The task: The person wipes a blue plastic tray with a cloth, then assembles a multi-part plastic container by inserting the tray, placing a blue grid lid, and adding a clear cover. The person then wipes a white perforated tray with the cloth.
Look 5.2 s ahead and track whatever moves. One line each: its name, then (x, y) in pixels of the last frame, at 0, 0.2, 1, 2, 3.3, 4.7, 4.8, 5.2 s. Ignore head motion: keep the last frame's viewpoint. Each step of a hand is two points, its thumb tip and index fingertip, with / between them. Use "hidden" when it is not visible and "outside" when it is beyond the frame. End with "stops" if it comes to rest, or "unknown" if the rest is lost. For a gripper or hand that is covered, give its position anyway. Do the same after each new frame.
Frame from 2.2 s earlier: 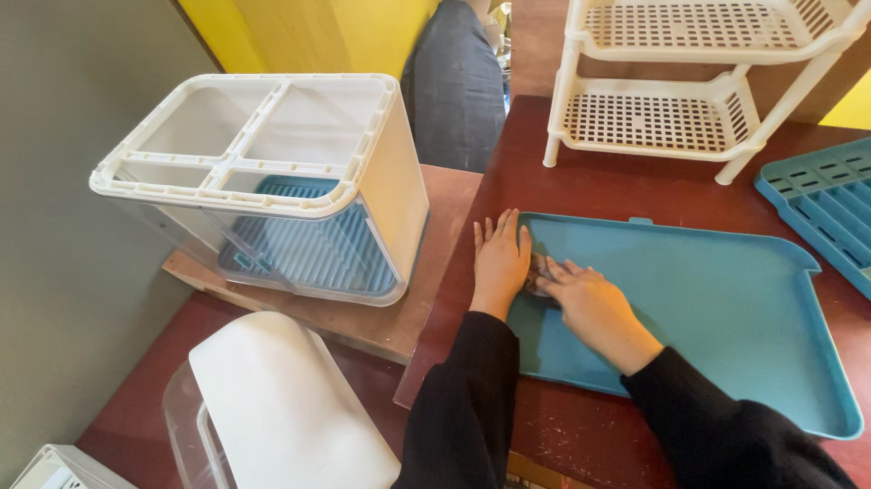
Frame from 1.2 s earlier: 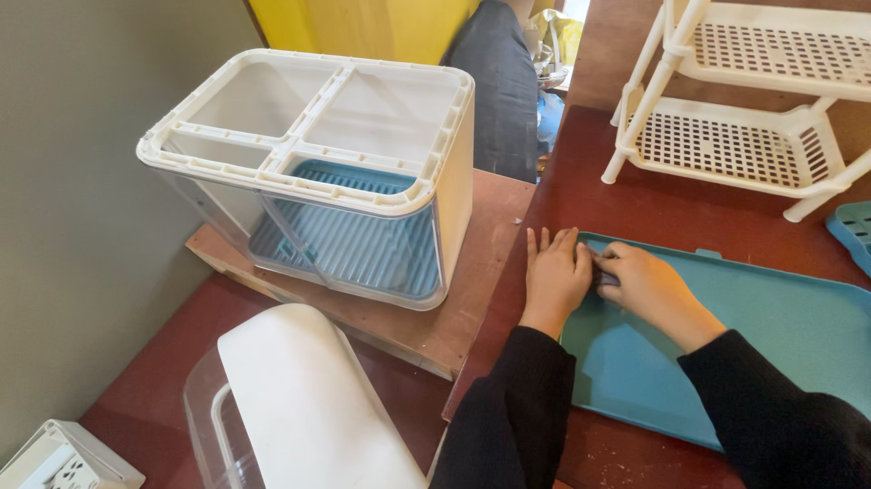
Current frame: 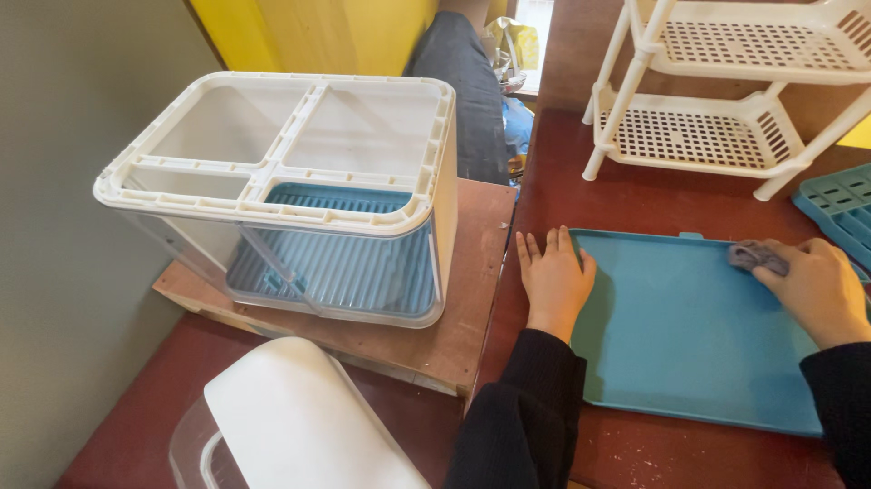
blue plastic tray: (721, 330) (725, 327) (745, 335) stops
gray-purple cloth: (755, 258) (814, 260) (597, 247) (718, 281) (689, 281) (650, 356) (696, 368) (745, 327)
right hand: (759, 272)/(774, 249) (810, 267)/(839, 264) (602, 272)/(592, 252) (746, 310)/(718, 272) (720, 316)/(695, 281) (696, 373)/(637, 341) (743, 384)/(686, 350) (786, 368)/(745, 317)

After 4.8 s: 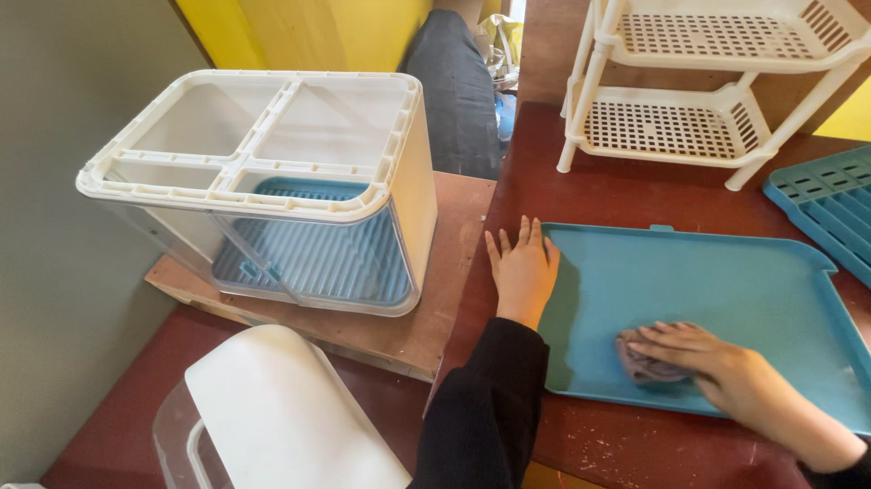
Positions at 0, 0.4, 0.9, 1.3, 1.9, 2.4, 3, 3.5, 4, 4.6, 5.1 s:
blue plastic tray: (698, 316) (694, 321) (698, 316) (701, 316) (702, 316) (702, 319) (695, 321) (671, 312) (669, 311) (663, 315) (619, 328)
gray-purple cloth: (653, 355) (704, 315) (723, 311) (648, 356) (728, 307) (692, 326) (612, 335) (561, 298) (651, 256) (744, 270) (841, 285)
left hand: (547, 240)/(532, 218) (549, 239)/(534, 219) (581, 300)/(568, 265) (574, 314)/(568, 272) (569, 315)/(566, 275) (567, 314)/(566, 278) (562, 316)/(561, 283) (558, 296)/(543, 263) (582, 367)/(576, 326) (519, 375)/(527, 367) (472, 359)/(435, 328)
right hand: (698, 369)/(643, 337) (741, 354)/(703, 305) (751, 344)/(723, 295) (677, 375)/(641, 337) (751, 333)/(728, 294) (724, 347)/(682, 306) (652, 352)/(605, 319) (579, 315)/(553, 285) (659, 277)/(657, 235) (749, 286)/(754, 265) (747, 295)/(757, 275)

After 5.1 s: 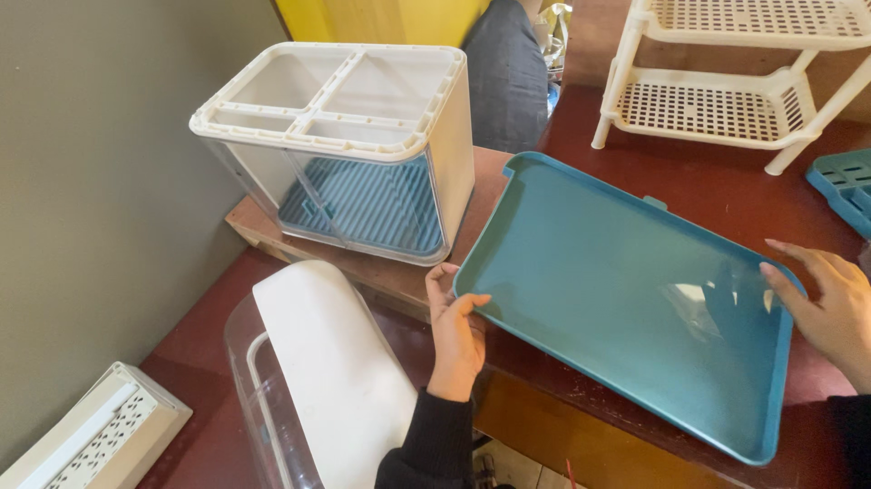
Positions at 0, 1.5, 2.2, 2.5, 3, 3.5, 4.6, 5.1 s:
blue plastic tray: (629, 289) (643, 252) stops
white and clear domed cover: (320, 380) (343, 384) (350, 393) (352, 397) (337, 440) (402, 478) (782, 415) (868, 348)
left hand: (482, 297)/(452, 266) (275, 292)/(251, 280) (188, 348)/(205, 350) (166, 379)/(194, 374) (124, 448)/(165, 426) outside/(217, 450) (447, 302)/(471, 277) (632, 205)/(630, 189)
right hand: (766, 267)/(780, 249) outside/(394, 385) (471, 394)/(457, 404) (465, 389)/(453, 396) (467, 409)/(457, 417) outside/(562, 461) outside outside

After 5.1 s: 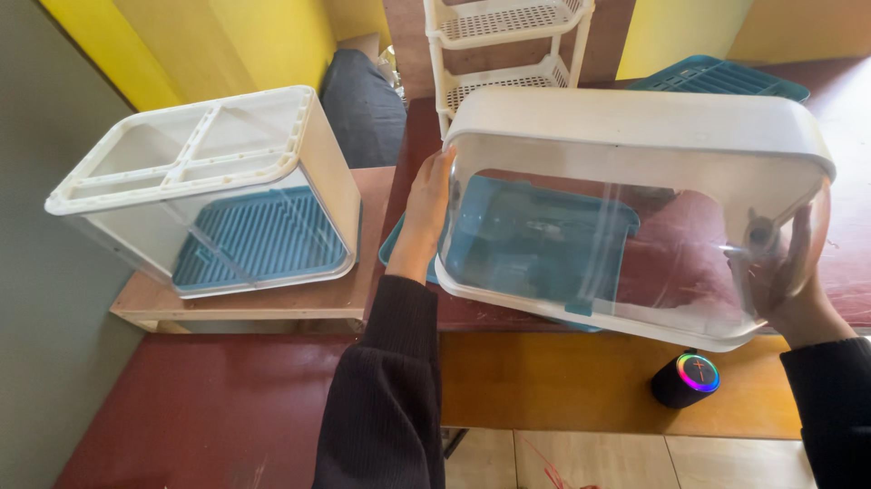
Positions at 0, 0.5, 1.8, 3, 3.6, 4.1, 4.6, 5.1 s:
blue plastic tray: (517, 249) (517, 249) (427, 290) (286, 414) (393, 470) (393, 450) (250, 420) (187, 404)
white and clear domed cover: (629, 211) (633, 214) (618, 194) (597, 196) (534, 221) stops
left hand: (446, 151)/(452, 148) (415, 197)/(409, 187) (291, 302)/(307, 310) (70, 452)/(108, 440) (220, 334)/(247, 334) outside/(274, 482) outside/(161, 487) (88, 463)/(87, 425)

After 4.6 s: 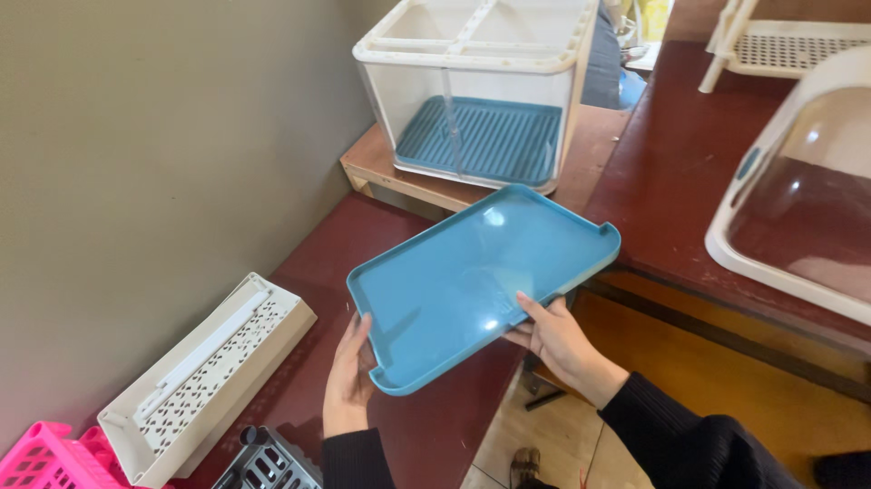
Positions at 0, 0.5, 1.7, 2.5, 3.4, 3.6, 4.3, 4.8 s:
blue plastic tray: (476, 283) (408, 262) (460, 216) (458, 218) (456, 209) (456, 214) (462, 210) (461, 209)
left hand: (363, 325)/(375, 308) (329, 271)/(327, 246) (415, 240)/(391, 244) (410, 242)/(388, 242) (393, 230)/(389, 231) (395, 231)/(387, 233) (395, 229)/(387, 226) (395, 227)/(389, 224)
right hand: (523, 293)/(522, 283) (520, 255)/(507, 268) (536, 246)/(529, 252) (534, 247)/(527, 251) (486, 120)/(506, 62) (481, 111)/(512, 57) (477, 105)/(513, 58) (481, 106)/(520, 58)

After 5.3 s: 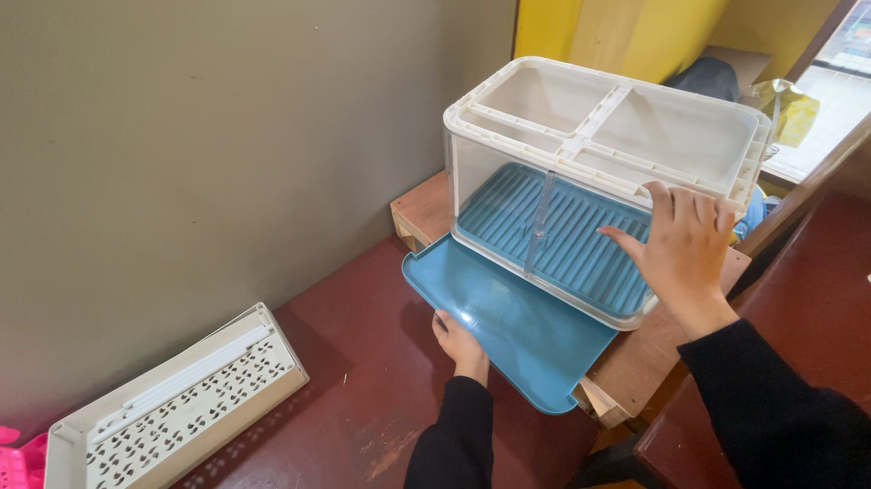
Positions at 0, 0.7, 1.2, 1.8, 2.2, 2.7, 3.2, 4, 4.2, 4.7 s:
blue plastic tray: (517, 310) (515, 306) (512, 307) (509, 310) (507, 314) (516, 311) (518, 310) (521, 301) (524, 297) (540, 305)
left hand: (439, 312)/(443, 306) (446, 312)/(444, 309) (445, 307)/(442, 303) (434, 312)/(431, 301) (430, 315)/(429, 304) (450, 315)/(446, 305) (455, 316)/(452, 311) (463, 310)/(455, 307) (463, 305)/(452, 306) (479, 286)/(479, 294)
right hand: (600, 234)/(653, 191) (639, 205)/(684, 206) (669, 174)/(710, 171) (670, 172)/(706, 172) (672, 174)/(705, 173) (656, 189)/(695, 193) (626, 208)/(676, 202) (594, 221)/(653, 232) (596, 226)/(654, 235) (599, 233)/(657, 248)

